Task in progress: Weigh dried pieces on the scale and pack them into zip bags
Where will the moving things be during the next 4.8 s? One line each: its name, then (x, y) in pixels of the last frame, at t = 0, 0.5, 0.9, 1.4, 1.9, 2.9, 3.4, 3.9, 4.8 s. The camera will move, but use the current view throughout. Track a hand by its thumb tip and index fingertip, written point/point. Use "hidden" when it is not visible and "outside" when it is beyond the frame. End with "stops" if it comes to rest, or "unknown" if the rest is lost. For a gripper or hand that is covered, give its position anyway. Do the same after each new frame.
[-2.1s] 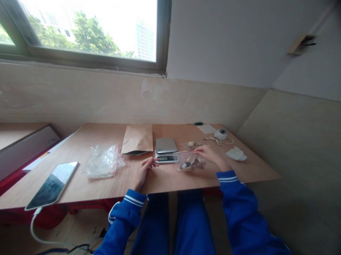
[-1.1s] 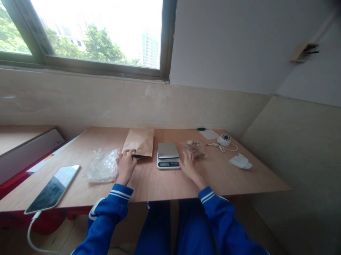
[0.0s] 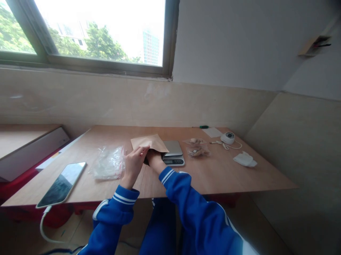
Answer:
bunch of dried slices: hidden hidden (156, 153) (175, 145) (170, 145) stops
left hand: (148, 150)/(149, 149) (145, 148)/(146, 147) (144, 144)/(145, 143) (144, 146)/(146, 145) (143, 147)/(144, 147) (142, 145)/(143, 145) (148, 150)/(150, 149) (145, 150)/(147, 150) (143, 144)/(145, 143)
right hand: (147, 154)/(142, 149) (150, 157)/(144, 153) (159, 158)/(153, 151) (176, 147)/(173, 142) (166, 151)/(163, 145) (170, 154)/(163, 152) (143, 154)/(139, 152) (146, 154)/(141, 153) (152, 155)/(151, 155)

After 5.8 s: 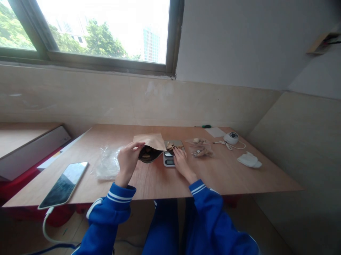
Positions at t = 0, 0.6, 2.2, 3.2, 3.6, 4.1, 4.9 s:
right hand: (176, 156)/(172, 149) (150, 159)/(146, 156) (183, 139)/(178, 140) unknown

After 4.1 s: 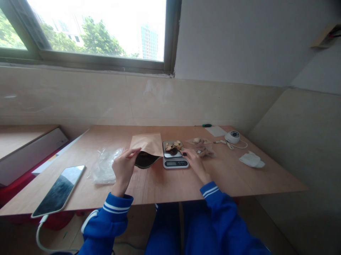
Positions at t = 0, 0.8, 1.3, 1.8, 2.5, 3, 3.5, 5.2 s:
left hand: (138, 151)/(139, 149) (139, 152)/(140, 151) (135, 153)/(137, 151) (136, 154)/(137, 151) (136, 153)/(137, 152) (137, 154)/(138, 152) (139, 154)/(139, 152) (144, 157)/(146, 154)
right hand: (185, 155)/(181, 153) (154, 185)/(144, 185) (174, 139)/(170, 138) unknown

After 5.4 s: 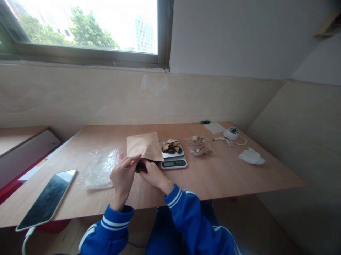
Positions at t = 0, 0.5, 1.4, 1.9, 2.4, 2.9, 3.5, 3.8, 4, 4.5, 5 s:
empty clear zip bag: hidden hidden hidden hidden hidden hidden hidden hidden (105, 166) (104, 157) (132, 145)
brown dried slice: hidden (143, 171) (177, 150) hidden hidden hidden hidden hidden hidden hidden hidden
dark-edged dried slice: hidden hidden hidden hidden hidden hidden (175, 149) (181, 142) (197, 155) (199, 164) (201, 164)
left hand: (137, 159)/(139, 156) (132, 158)/(134, 155) (133, 166)/(135, 161) (134, 165)/(135, 161) (131, 163)/(134, 156) (117, 164)/(113, 162) (115, 166)/(115, 162) (115, 166)/(114, 162) (117, 165)/(112, 163) (108, 166)/(106, 159) (132, 168)/(131, 157)
right hand: (139, 170)/(134, 163) (145, 172)/(142, 167) (183, 153)/(178, 146) (189, 156)/(185, 151) (192, 161)/(187, 160) (187, 159)/(183, 157) (170, 153)/(172, 149) (182, 145)/(182, 141) (196, 158)/(198, 152) (199, 167)/(198, 161) (188, 169)/(186, 162)

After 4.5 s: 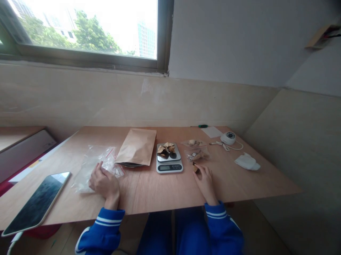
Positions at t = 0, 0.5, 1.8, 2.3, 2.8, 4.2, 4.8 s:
empty clear zip bag: (100, 160) (128, 148) (98, 161) stops
left hand: (103, 169)/(101, 162) (127, 171)/(127, 160) (130, 166)/(134, 155) (126, 163)/(128, 156) (125, 158)/(126, 155) (125, 164)/(129, 158) (108, 167)/(107, 168)
right hand: (195, 172)/(194, 165) (184, 174)/(181, 167) (170, 155)/(167, 153) (173, 149)/(174, 149) (181, 143)/(182, 144) (178, 149)/(175, 146) (186, 158)/(181, 158)

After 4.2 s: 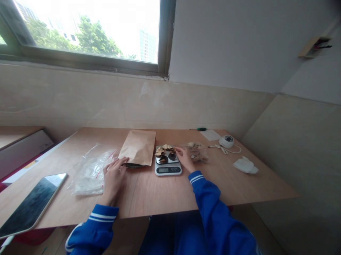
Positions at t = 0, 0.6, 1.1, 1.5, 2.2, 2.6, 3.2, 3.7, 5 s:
empty clear zip bag: (95, 162) (94, 163) (89, 152) (108, 152) (142, 158) (152, 159) (154, 161) (155, 161) hidden
left hand: (123, 165)/(128, 159) (106, 169)/(105, 169) (99, 163)/(96, 165) (114, 162)/(110, 164) (143, 172)/(144, 167) (137, 165)/(137, 167) (145, 167)/(143, 167) (147, 167)/(145, 167) unknown
right hand: (177, 151)/(174, 148) (184, 160)/(180, 160) (142, 176)/(142, 162) (138, 169)/(137, 159) (144, 169)/(143, 169) (170, 156)/(167, 159) (172, 158)/(170, 152) (171, 158)/(172, 154) (161, 156)/(159, 149)

